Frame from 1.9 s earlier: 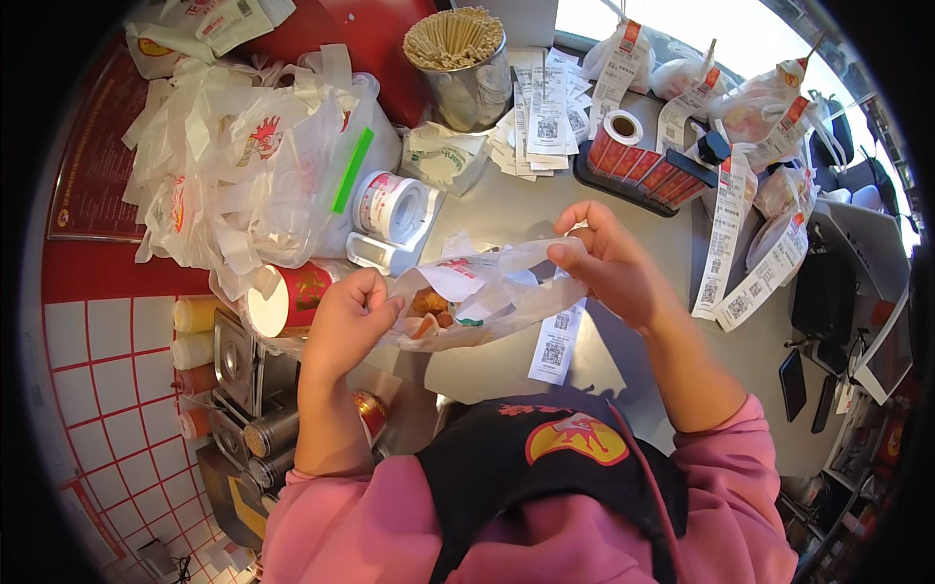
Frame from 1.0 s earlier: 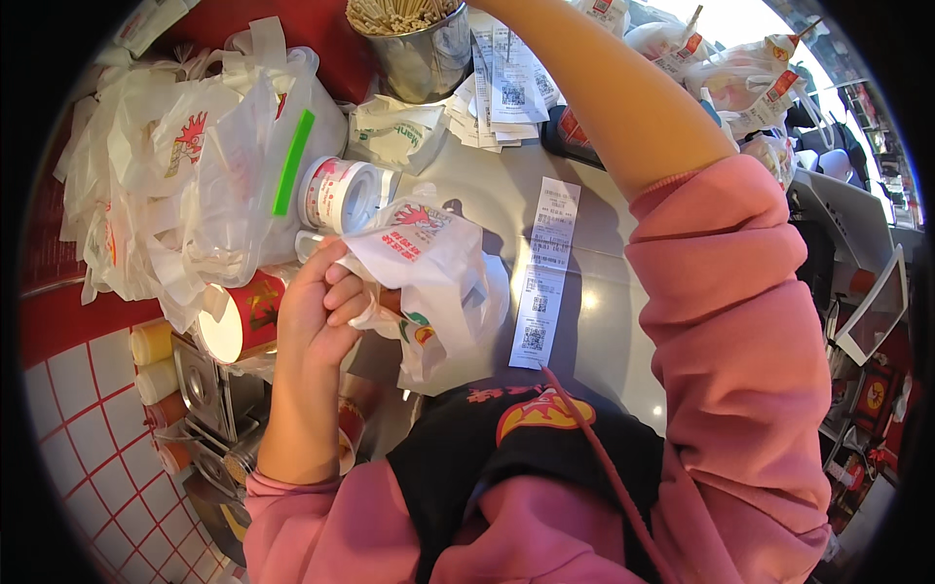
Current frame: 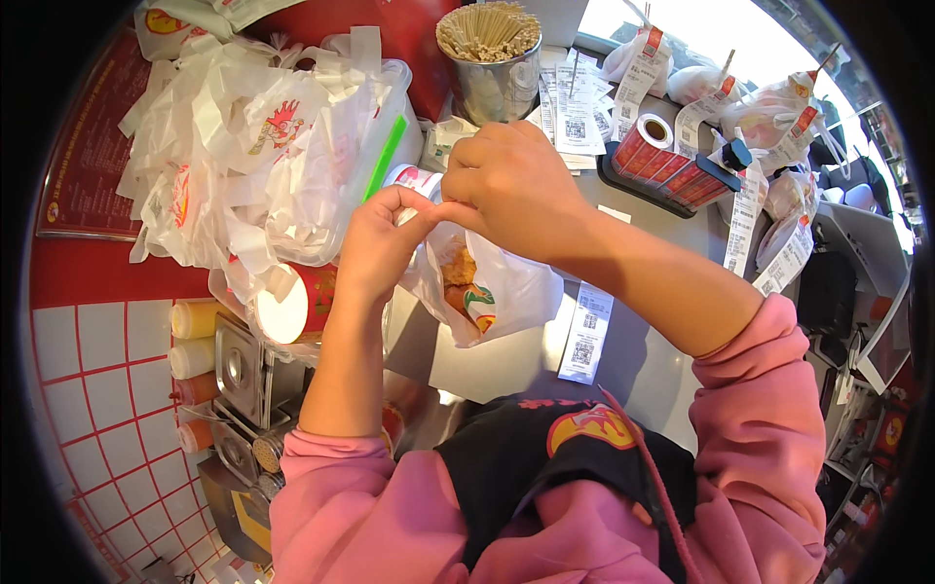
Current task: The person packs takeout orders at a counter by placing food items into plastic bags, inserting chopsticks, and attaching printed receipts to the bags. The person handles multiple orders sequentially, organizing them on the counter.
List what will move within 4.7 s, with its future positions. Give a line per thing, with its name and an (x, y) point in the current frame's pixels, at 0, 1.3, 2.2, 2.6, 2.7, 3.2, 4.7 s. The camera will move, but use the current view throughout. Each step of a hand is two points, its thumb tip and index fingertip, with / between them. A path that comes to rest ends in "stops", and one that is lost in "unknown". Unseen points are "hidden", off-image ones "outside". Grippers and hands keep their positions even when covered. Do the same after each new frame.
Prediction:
white plastic takeout bag of fried food: (489, 285) (431, 281) (471, 250) (487, 256) (492, 274) stops
printed paper food pouch: hidden hidden hidden hidden hidden (259, 244) (423, 244)
left hand: (439, 213)/(434, 212) (377, 230)/(372, 225) (436, 258)/(402, 204) (430, 248)/(401, 202) (435, 246)/(402, 201) (402, 313)/(368, 301) (399, 262)/(348, 229)
right hand: (441, 212)/(454, 194) (480, 273)/(492, 262) (506, 242)/(509, 240) (779, 267)/(781, 257) (837, 289)/(840, 284) (657, 290)/(648, 243) unknown

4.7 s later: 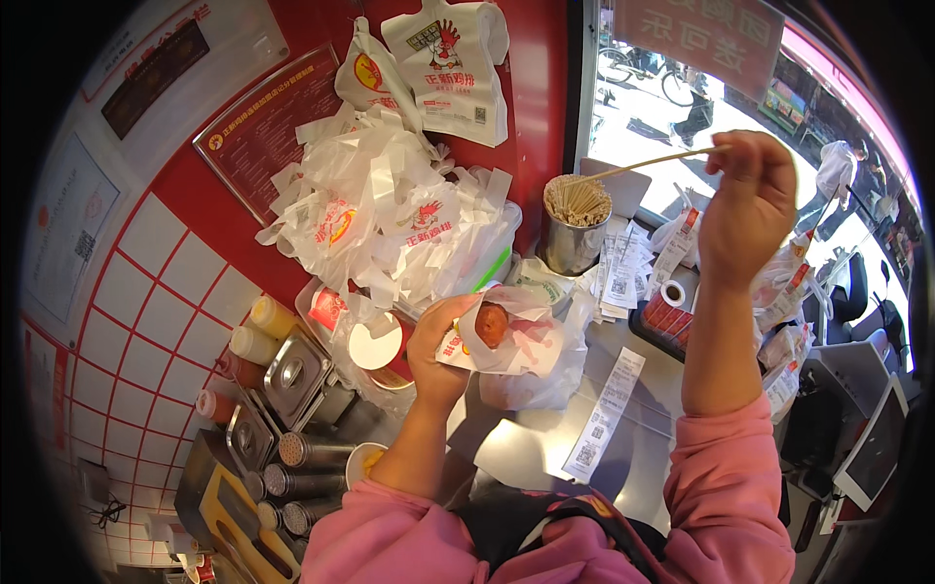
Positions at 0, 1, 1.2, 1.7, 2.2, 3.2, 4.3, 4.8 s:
white plastic takeout bag of fried food: (538, 372) (538, 372) (538, 372) (538, 372) (538, 372) (514, 358) (524, 372) (533, 383)
printed paper food pouch: (504, 333) (511, 337) (517, 333) (520, 330) (531, 318) hidden (564, 315) (558, 356)
single wooden skewer: (650, 161) (598, 497) (639, 406) (631, 456) (544, 279) hidden (578, 242) (556, 327)
left hand: (490, 335)/(469, 302) (488, 346)/(472, 314) (492, 350)/(476, 319) (502, 352)/(478, 317) (523, 352)/(505, 308) (602, 353)/(591, 328) (553, 413)/(565, 402) (525, 351)/(514, 349)
right hand: (735, 159)/(725, 146) (598, 553)/(681, 503) (763, 353)/(761, 293) (713, 433)/(753, 383) (574, 345)/(604, 236) (639, 207)/(629, 203) (556, 310)/(563, 312) (555, 378)/(572, 345)

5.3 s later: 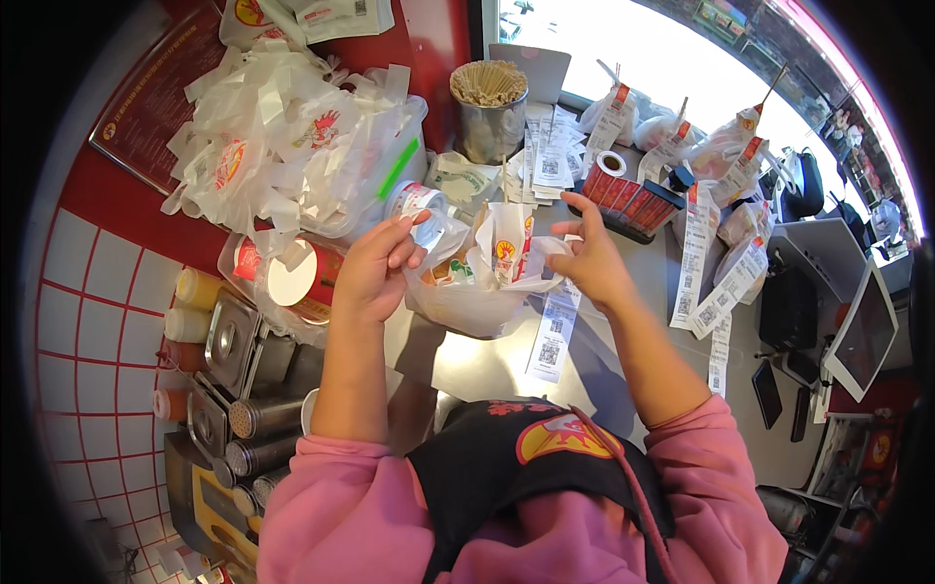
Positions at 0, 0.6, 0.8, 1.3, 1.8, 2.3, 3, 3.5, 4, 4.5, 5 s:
white plastic takeout bag of fried food: (475, 289) (459, 392) (470, 492) (483, 478) (494, 464) (474, 316) (449, 328) (454, 321) (445, 317) (437, 299) (455, 319)
printed paper food pouch: (505, 244) (472, 329) (478, 351) (492, 401) (504, 445) (501, 281) hidden hidden hidden hidden hidden
single wooden skewer: (505, 187) hidden hidden hidden hidden (493, 234) hidden hidden (429, 228) (427, 227) (424, 243)
left hand: (405, 218)/(425, 213) (415, 323)/(423, 278) (464, 404)/(451, 369) (485, 500)/(461, 461) (440, 424)/(457, 383) (408, 274)/(408, 237) (429, 271)/(436, 272) (445, 276)/(441, 280) (400, 272)/(398, 272) (390, 234)/(397, 233) (423, 300)/(439, 302)
right hand: (548, 261)/(564, 199) (568, 268)/(547, 235) (548, 381)/(518, 372) (496, 475)/(476, 467) (556, 384)/(534, 395) (552, 270)/(562, 247) (452, 295)/(430, 269) (439, 296)/(413, 249) (441, 295)/(452, 291) (459, 322)/(456, 309) (466, 269)/(449, 260)

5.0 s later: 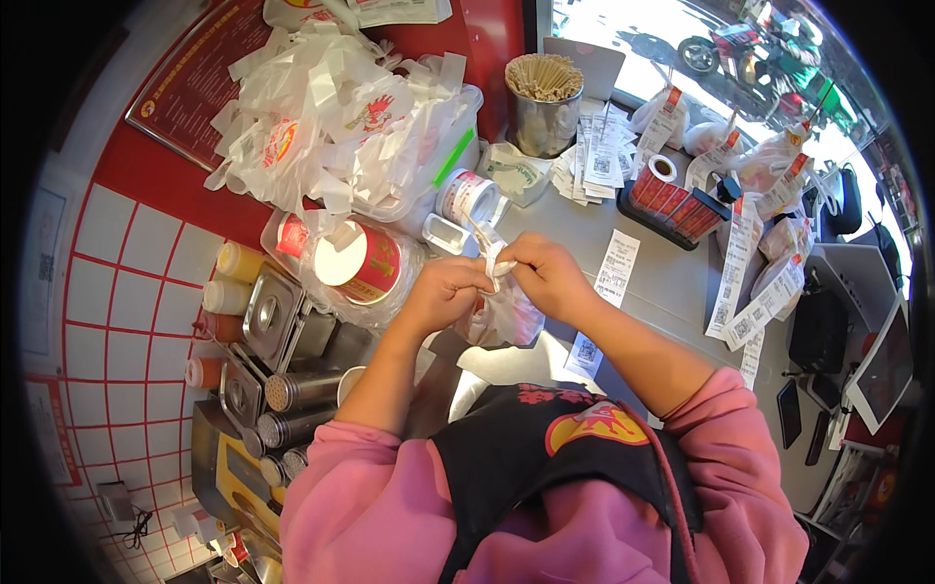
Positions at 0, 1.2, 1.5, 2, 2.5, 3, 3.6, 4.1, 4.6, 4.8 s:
white plastic takeout bag of fried food: (501, 310) (480, 310) (470, 281) (465, 285) (455, 277) stops
single wooden skewer: (476, 234) (454, 251) hidden hidden hidden hidden hidden hidden hidden hidden
long printed receipt: (606, 296) (606, 296) (606, 296) (606, 296) (606, 296) (626, 274) (706, 374) (705, 414) (688, 400) (682, 402)
red sticker strip: hidden hidden hidden hidden (697, 228) (702, 293) (764, 224) (795, 242) (802, 213) (805, 217)
left hand: (471, 289)/(488, 292) (446, 245)/(427, 236) (426, 232)/(415, 221) (410, 242)/(406, 224) (561, 302)/(563, 285) (642, 239)/(640, 231) (727, 316)/(746, 258) (749, 271)/(766, 275) (746, 251)/(755, 250) (739, 288)/(760, 262)
right hand: (516, 262)/(500, 252) (499, 323)/(487, 308) (660, 208)/(661, 192) (718, 200)/(719, 183) (700, 226)/(715, 232) (702, 290)/(713, 273) (763, 245)/(813, 136) (770, 282)/(871, 167) (791, 247)/(883, 151) unknown

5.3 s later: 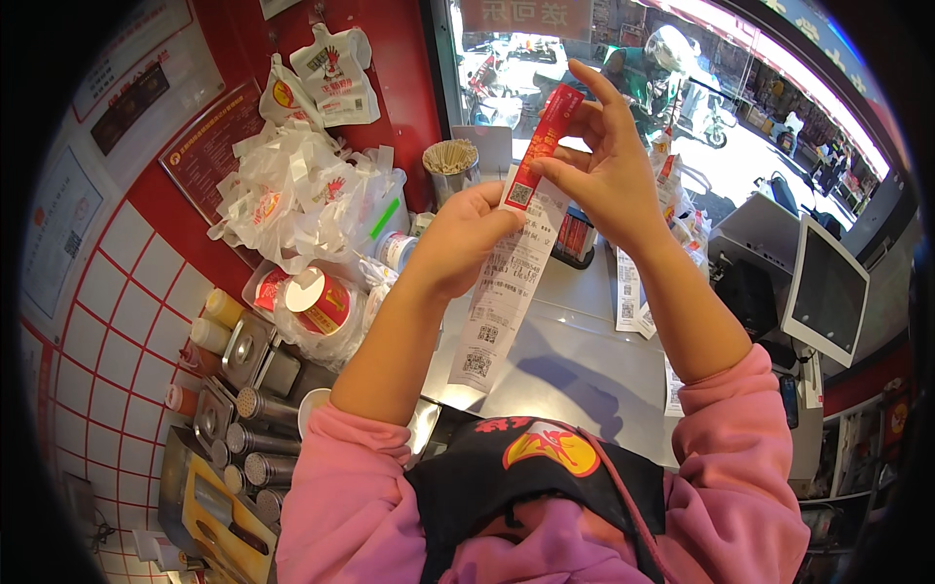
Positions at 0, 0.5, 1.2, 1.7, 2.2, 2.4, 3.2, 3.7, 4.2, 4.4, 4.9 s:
white plastic takeout bag of fried food: (377, 296) (377, 296) (377, 296) (377, 296) (377, 296) (377, 296) (398, 311) (389, 314) (449, 314) (500, 318) (552, 251)
single wooden skewer: hidden hidden hidden hidden hidden hidden hidden hidden hidden (453, 252) (523, 188)
long printed receipt: (503, 292) (523, 276) (514, 231) (442, 245) (385, 264) (379, 329) (305, 362) (321, 322) (379, 323) (418, 322) (507, 238)
red sticker strip: (542, 146) (529, 134) (515, 82) (450, 107) (416, 164) (406, 268) (398, 293) (393, 295) (456, 263) (481, 251) (541, 224)
left hand: (524, 210)/(543, 203) (531, 230)/(543, 206) (504, 307)/(518, 280) (437, 313)/(452, 288) (371, 330)/(383, 309) (358, 385)/(366, 363) (389, 301)/(374, 310) (394, 284)/(387, 289) (460, 271)/(448, 278) (516, 266)/(503, 270) (553, 277)/(544, 241)
right hand: (537, 166)/(569, 68) (526, 142)/(554, 52) (513, 74)/(544, 5) (453, 75)/(474, 13) (426, 140)/(453, 87) (421, 245)/(426, 194) (409, 285)/(418, 269) (398, 306)/(401, 293) (451, 293)/(452, 296) (503, 285)/(505, 292) (545, 220)/(551, 225)

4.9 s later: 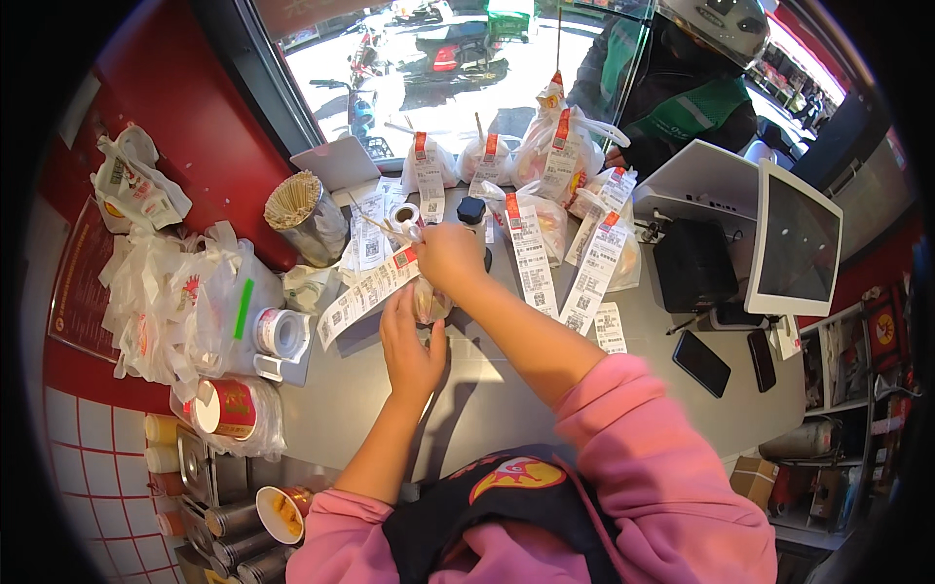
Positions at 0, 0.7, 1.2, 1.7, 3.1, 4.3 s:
white plastic takeout bag of fried food: (427, 292) (417, 291) (424, 279) (429, 276) (415, 283) (489, 155)
single wooden skewer: (373, 222) (367, 239) (371, 240) (375, 234) (369, 242) (448, 118)
long printed receipt: (368, 295) (337, 298) (339, 296) (341, 293) (351, 323) (440, 195)
red sticker strip: (406, 258) (394, 265) (402, 265) (402, 253) (403, 269) (479, 133)
tied white takeout bag with receipt: (485, 159) (485, 159) (483, 160) (562, 41) (668, 86) hidden
left hand: (436, 323)/(410, 288) (389, 278)/(382, 275) (409, 267)/(394, 284) (410, 252)/(397, 279) (430, 315)/(386, 268) (422, 360)/(381, 328)
right hand: (413, 248)/(425, 248) (401, 268)/(404, 266) (484, 147)/(487, 136) (583, 12)/(583, 15) (412, 282)/(431, 266) (483, 127)/(492, 125)

